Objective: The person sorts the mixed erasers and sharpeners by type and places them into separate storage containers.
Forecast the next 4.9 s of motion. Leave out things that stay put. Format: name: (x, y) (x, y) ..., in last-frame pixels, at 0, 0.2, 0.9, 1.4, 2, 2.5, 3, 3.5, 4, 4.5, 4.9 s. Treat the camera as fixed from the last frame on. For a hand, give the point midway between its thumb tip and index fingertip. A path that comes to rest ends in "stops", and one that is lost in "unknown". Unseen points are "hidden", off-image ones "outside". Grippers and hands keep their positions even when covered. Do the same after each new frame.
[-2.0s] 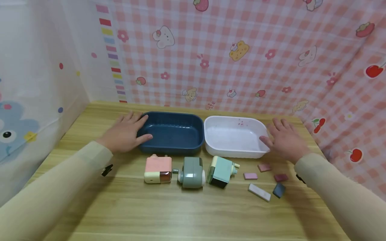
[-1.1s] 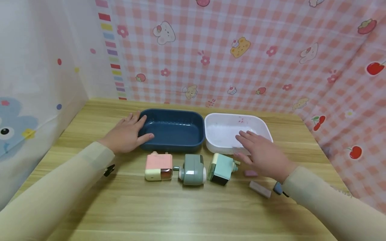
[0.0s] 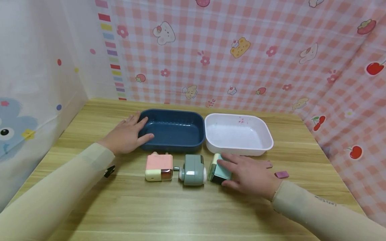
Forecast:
mint green pencil sharpener: (221, 169) (221, 169) (222, 170) (224, 169) (225, 163) (215, 139) (198, 123) (188, 120) (180, 121) (172, 124) (168, 126)
right hand: (218, 169) (218, 170) (219, 170) (221, 173) (223, 168) (212, 146) (195, 128) (184, 126) (177, 127) (171, 129) (166, 131)

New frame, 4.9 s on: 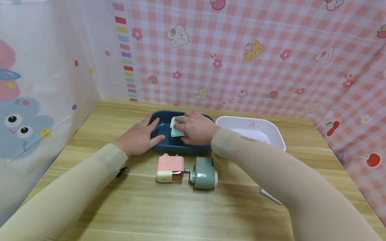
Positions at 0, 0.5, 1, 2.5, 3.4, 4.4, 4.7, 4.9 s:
mint green pencil sharpener: (179, 127) (174, 129) (171, 129) (167, 130) (162, 129) stops
right hand: (177, 132) (173, 134) (169, 134) (176, 132) (179, 130) (204, 148) (205, 162) (204, 168)

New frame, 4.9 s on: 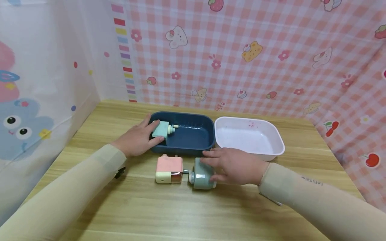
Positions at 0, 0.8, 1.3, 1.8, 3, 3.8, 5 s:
grey-green pencil sharpener: (203, 173) (203, 174) (203, 174) (203, 174) (202, 173) (204, 171) (205, 147)
right hand: (203, 168) (202, 176) (201, 176) (201, 176) (201, 176) (203, 176) (204, 154)

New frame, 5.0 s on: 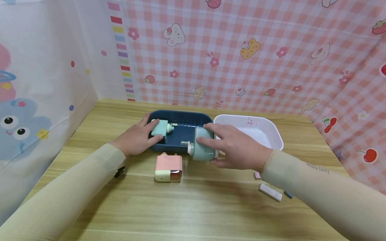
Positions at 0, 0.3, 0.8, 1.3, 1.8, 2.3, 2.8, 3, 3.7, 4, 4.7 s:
grey-green pencil sharpener: (204, 145) (201, 138) (196, 131) (190, 130) (184, 129) (182, 131) stops
right hand: (203, 152) (200, 146) (194, 138) (188, 135) (182, 133) (180, 134) stops

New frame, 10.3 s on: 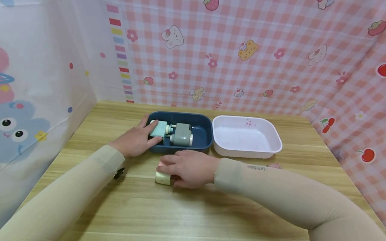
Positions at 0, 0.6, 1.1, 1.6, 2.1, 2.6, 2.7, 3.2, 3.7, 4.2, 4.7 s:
pink and cream pencil sharpener: (168, 171) (170, 171) (174, 170) (177, 169) (179, 166) (181, 163) (181, 161) (188, 141) (193, 130) (195, 129) (195, 133)
right hand: (166, 175) (163, 176) (168, 176) (173, 173) (176, 173) (180, 170) (181, 169) (187, 150) (192, 139) stops

